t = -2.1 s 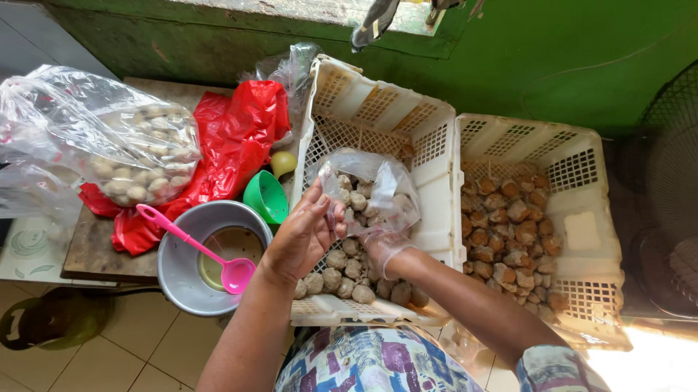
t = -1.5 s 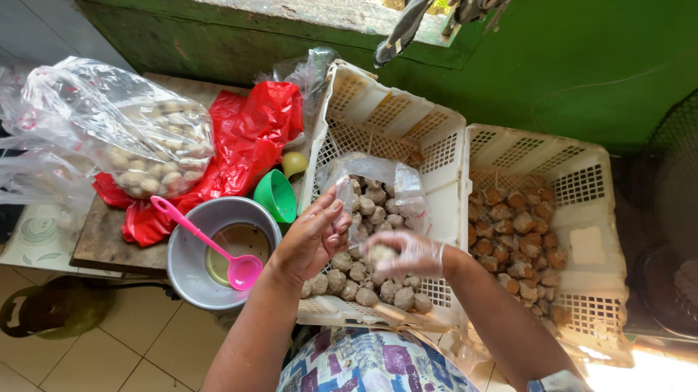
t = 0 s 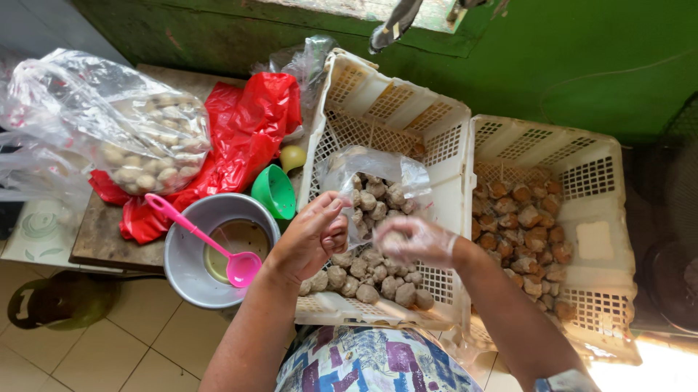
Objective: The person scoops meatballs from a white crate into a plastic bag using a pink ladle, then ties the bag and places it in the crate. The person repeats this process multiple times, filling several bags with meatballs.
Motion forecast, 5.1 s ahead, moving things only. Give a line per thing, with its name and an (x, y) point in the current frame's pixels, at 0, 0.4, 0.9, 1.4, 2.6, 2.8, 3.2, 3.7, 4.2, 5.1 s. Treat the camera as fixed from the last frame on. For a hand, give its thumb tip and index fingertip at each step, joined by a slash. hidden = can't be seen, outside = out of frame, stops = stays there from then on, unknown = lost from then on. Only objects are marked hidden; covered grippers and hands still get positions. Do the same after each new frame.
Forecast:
clear plastic bag with red print: (375, 194) (383, 200) (385, 201) (376, 194) (380, 202) (384, 198) (379, 196) (383, 200) (396, 170) (364, 191)
grey meatball: hidden hidden hidden hidden (404, 245) (407, 245) (368, 201) hidden hidden hidden
left hand: (336, 203)/(344, 205) (338, 207)/(349, 205) (334, 204)/(347, 201) (339, 202)/(352, 200) (330, 202)/(343, 199) (331, 203)/(346, 199) (329, 205)/(344, 201) (349, 206)/(341, 181) (322, 119)/(317, 100) (401, 291)/(411, 267)
right hand: (378, 250)/(370, 247) (372, 282)/(367, 273) (331, 254)/(325, 245) (382, 206)/(380, 188) (400, 252)/(387, 243) (406, 253)/(390, 247) (389, 227)/(386, 196) (435, 156)/(430, 154) (462, 108)/(453, 87) (215, 243)/(213, 240)

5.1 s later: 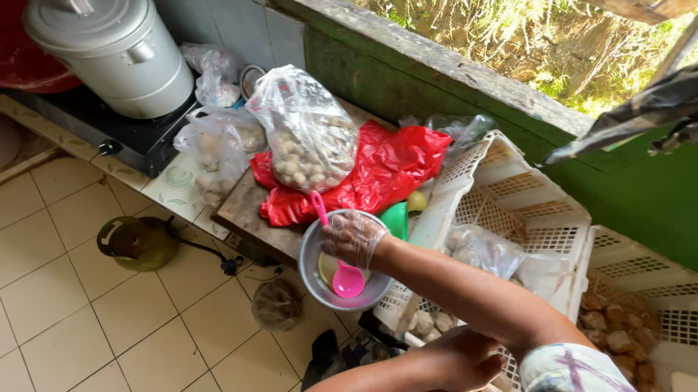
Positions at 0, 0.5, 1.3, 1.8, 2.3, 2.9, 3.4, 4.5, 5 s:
clear plastic bag with red print: (485, 256) (488, 272) (500, 276) (523, 302) (528, 291) (520, 290) (497, 270) (503, 280) (514, 283)
pink plastic ladle: (336, 250) (365, 244) (354, 278) (525, 254) (526, 262) (539, 287) (366, 247) (500, 282) (505, 279)
left hand: (503, 365)/(513, 345) (512, 366)/(516, 357) (505, 354)/(519, 343) (479, 322)/(474, 265) (485, 304)/(478, 242) (463, 303)/(460, 242) (477, 354)/(495, 340) (452, 305)/(463, 257) (455, 303)/(465, 253)
right hand: (336, 251)/(332, 248) (398, 235)/(399, 234) (390, 272)/(394, 276) (587, 286)/(573, 278) (564, 289)/(569, 293) (589, 326)/(584, 304) (400, 250)/(401, 248) (560, 302)/(550, 315) (568, 326)/(552, 303)

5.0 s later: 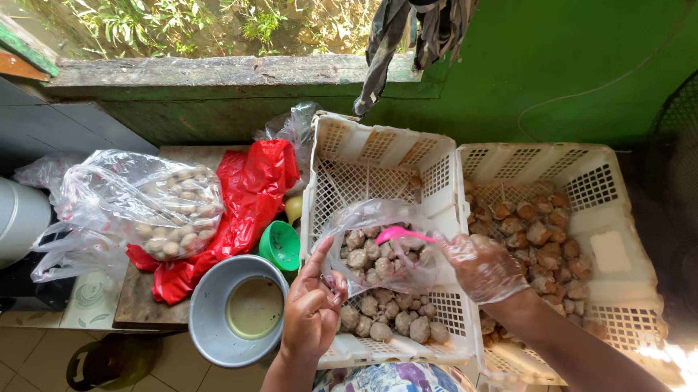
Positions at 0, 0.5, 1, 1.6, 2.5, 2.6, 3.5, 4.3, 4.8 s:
clear plastic bag with red print: (382, 247) (368, 232) (360, 243) (386, 246) (398, 252) (395, 250) (383, 254) (390, 248) (376, 242)
pink plastic ladle: (406, 233) (299, 259) (244, 295) stops
left hand: (329, 298)/(331, 241) (364, 295)/(376, 274) (367, 307)/(375, 293) (370, 289)/(377, 280) (320, 241)/(331, 222) (312, 244)/(325, 230) (296, 258)/(308, 241) (315, 268)/(322, 248) (335, 229)/(339, 221)
right hand: (462, 252)/(443, 237) (354, 273)/(338, 249) (363, 245)/(373, 221) (450, 219)/(440, 226) (527, 290)/(530, 255) (524, 310)/(536, 268) (496, 216)/(506, 199) (467, 245)/(479, 229) (426, 166)/(418, 168)

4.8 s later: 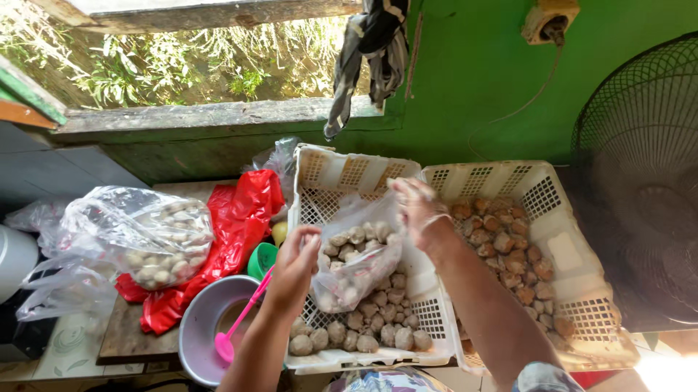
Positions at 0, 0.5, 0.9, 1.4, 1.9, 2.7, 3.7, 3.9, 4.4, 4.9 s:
clear plastic bag with red print: (356, 253) (355, 229) (360, 249) (348, 259) (349, 260) (346, 267) (355, 252) (358, 267) (372, 249) (367, 243)
left hand: (317, 241)/(321, 235) (304, 198)/(312, 191) (339, 286)/(323, 242) (397, 294)/(367, 263) (366, 270)/(344, 237) (340, 314)/(349, 287) (375, 325)/(376, 322) (339, 309)/(331, 272) (351, 290)/(344, 249) (353, 293)/(344, 251)
right hand: (394, 184)/(388, 187) (411, 162)/(407, 170) (367, 253)/(367, 243) (364, 256)/(350, 264) (358, 267)/(344, 265) (367, 275)/(364, 270) (272, 301)/(246, 307) (363, 260)/(349, 256) (361, 293)/(352, 257) (355, 310)/(340, 284)

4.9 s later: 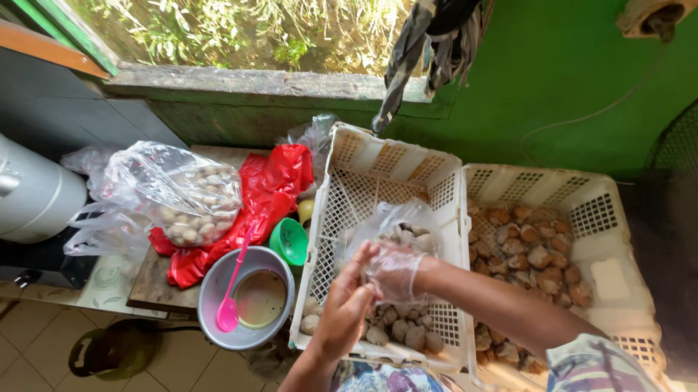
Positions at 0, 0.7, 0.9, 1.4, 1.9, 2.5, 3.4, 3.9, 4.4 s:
clear plastic bag with red print: (393, 240) (391, 248) (397, 248) (389, 249) (383, 252) (379, 220) (400, 208) (384, 220) (398, 227)
left hand: (371, 290)/(368, 244) (358, 262)/(362, 224) (370, 267)/(378, 230) (352, 254)/(363, 228) (366, 285)/(378, 274) (295, 117)/(301, 111) (366, 144)/(373, 139) (331, 155)/(337, 159) (349, 162)/(362, 170)
right hand: (370, 304)/(359, 274) (377, 268)/(380, 249) (397, 254)/(401, 228) (406, 256)/(415, 235) (409, 275)/(416, 252) (442, 102)/(432, 113) (439, 116)/(438, 128) (395, 158)/(390, 161) (454, 131)/(449, 147)

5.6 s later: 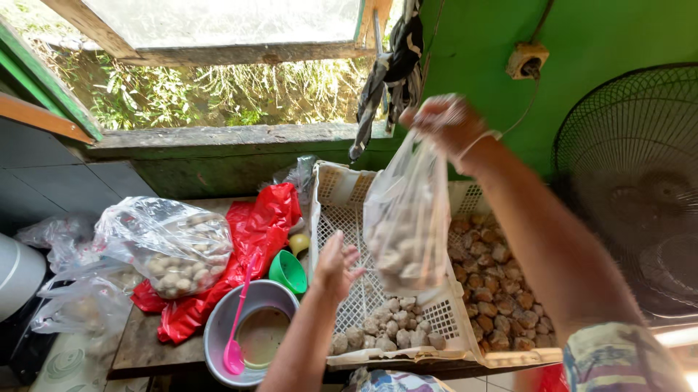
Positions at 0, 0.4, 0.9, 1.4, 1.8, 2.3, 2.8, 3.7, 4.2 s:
clear plastic bag with red print: (407, 223) (423, 199) (404, 218) (397, 219) (401, 225) (396, 245) (394, 240) stops
left hand: (339, 235)/(339, 236) (358, 228)/(386, 202) (350, 241)/(373, 226) (350, 229)/(388, 219) (344, 220)/(382, 215) (380, 224)/(371, 213) (351, 282)/(348, 282) (392, 218)/(383, 232) (411, 220)/(411, 219)
right hand: (405, 121)/(413, 129) (502, 30)/(505, 62) (426, 108)/(434, 105) (404, 108)/(413, 123) (402, 143)/(406, 151) (364, 169)/(368, 171) (400, 175)/(404, 178) (380, 180)/(383, 182) (393, 172)/(382, 186)

